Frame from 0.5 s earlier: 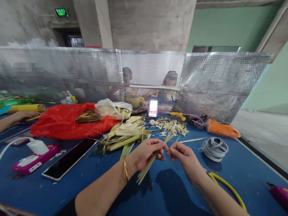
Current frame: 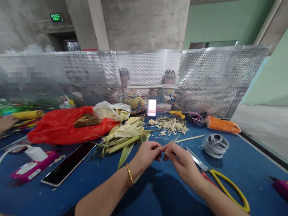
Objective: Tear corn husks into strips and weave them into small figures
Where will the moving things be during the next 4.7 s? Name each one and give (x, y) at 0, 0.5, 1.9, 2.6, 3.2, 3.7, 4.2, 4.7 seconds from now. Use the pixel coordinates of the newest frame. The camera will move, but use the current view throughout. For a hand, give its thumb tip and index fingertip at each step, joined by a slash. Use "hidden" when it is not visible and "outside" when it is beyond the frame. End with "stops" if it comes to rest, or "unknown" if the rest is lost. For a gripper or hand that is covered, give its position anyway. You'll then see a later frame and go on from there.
tied bundle of corn husk strips: (153, 155) (149, 155) (155, 193) (156, 198) (156, 198) (154, 200) (153, 197) (146, 191)
left hand: (166, 148)/(165, 154) (164, 149)/(167, 151) (161, 157)/(158, 164) (165, 171)/(163, 170) (164, 163)/(159, 166) (164, 163)/(159, 163) (163, 165)/(159, 162) (160, 160)/(160, 160)
right hand: (167, 152)/(166, 159) (169, 149)/(169, 157) (160, 166)/(162, 171) (160, 161)/(163, 165) (163, 166)/(161, 167) (162, 167)/(165, 170) (164, 162)/(160, 159) (161, 160)/(158, 158)

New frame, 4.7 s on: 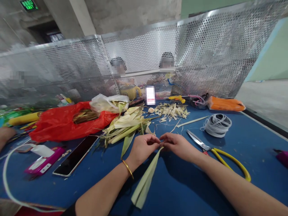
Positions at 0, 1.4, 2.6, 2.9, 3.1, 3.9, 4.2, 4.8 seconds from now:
tied bundle of corn husk strips: (149, 173) (159, 174) (158, 172) (157, 168) (152, 168) (152, 173) stops
left hand: (160, 144)/(161, 144) (159, 139)/(160, 140) (159, 154)/(160, 159) (157, 142)/(157, 146) (157, 137)/(157, 141) (160, 140)/(157, 142) stops
right hand: (162, 144)/(159, 143) (163, 140)/(165, 144) (167, 138)/(169, 141) (168, 137)/(170, 140) (166, 140)/(169, 144) (161, 142)/(162, 147) (164, 139)/(167, 144) (161, 143)/(163, 147)

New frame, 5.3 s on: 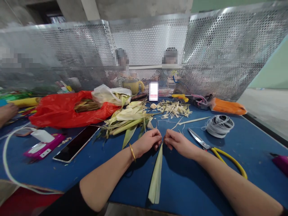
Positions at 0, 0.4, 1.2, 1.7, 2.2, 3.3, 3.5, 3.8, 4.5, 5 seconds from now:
tied bundle of corn husk strips: (158, 170) (157, 170) (155, 167) (155, 166) (157, 170) (155, 166) (155, 165) (156, 165) (151, 163) (151, 163)
right hand: (166, 139)/(169, 143) (166, 140)/(169, 143) (163, 139)/(167, 144) (163, 138)/(168, 143) (162, 137)/(166, 142) (165, 139)/(166, 141) (165, 141)/(165, 142) (167, 137)/(163, 132) (167, 140)/(163, 137) (166, 139)/(162, 134)

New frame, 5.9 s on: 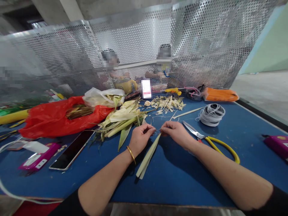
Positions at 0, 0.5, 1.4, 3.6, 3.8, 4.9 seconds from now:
tied bundle of corn husk strips: (150, 154) (146, 155) (149, 153) (148, 159) (147, 156) (144, 142)
right hand: (161, 130)/(162, 133) (157, 130)/(158, 135) (156, 131)/(161, 136) (154, 138)/(157, 143) (154, 137)/(158, 140) (159, 129)/(162, 133)

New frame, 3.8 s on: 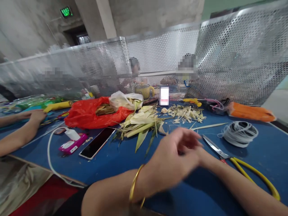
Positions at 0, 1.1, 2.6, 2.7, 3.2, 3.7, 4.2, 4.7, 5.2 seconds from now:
tied bundle of corn husk strips: (165, 164) (162, 148) (155, 137) (155, 138) (155, 138) (155, 139) (163, 121) (147, 130) (165, 144)
scissors with red and yellow handles: (230, 160) (230, 160) (180, 162) (172, 162) (168, 154) (177, 151) (223, 155) (221, 155) (212, 148)
left hand: (185, 146)/(182, 137) (178, 135)/(175, 137) (165, 126)/(166, 127) (165, 126)/(166, 127) (163, 127)/(166, 129) (164, 125)/(164, 128) (174, 114)/(172, 115) (155, 119)/(155, 121) (166, 124)/(173, 126)
right hand: (173, 146)/(176, 150) (180, 139)/(182, 143) (194, 157)/(174, 159) (188, 152)/(168, 163) (185, 144)/(164, 152) (183, 143)/(176, 152) (223, 159)/(221, 151) (220, 159)/(218, 151) (198, 146)/(196, 145)

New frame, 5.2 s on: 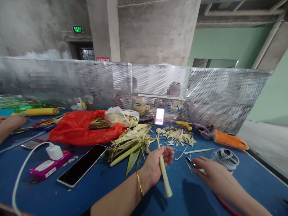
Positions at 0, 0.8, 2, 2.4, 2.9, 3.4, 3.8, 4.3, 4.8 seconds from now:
tied bundle of corn husk strips: (163, 169) (185, 174) (171, 153) (166, 166) (173, 170) (174, 171) (174, 172) (172, 173) (172, 171)
left hand: (164, 147)/(171, 150) (168, 156)/(172, 153) (176, 161)/(179, 170) (165, 153)/(169, 156) (181, 164)/(181, 171) (183, 169)/(182, 178) (181, 169)/(181, 177) (181, 171)/(180, 180) (183, 171)/(185, 183)
right hand: (194, 172)/(191, 171) (174, 158)/(175, 166) (177, 155)/(178, 154) (169, 178)/(165, 176) (179, 154)/(180, 150) (179, 153)/(181, 153) (178, 152)/(183, 158) (178, 156)/(184, 161) (177, 155)/(178, 160)

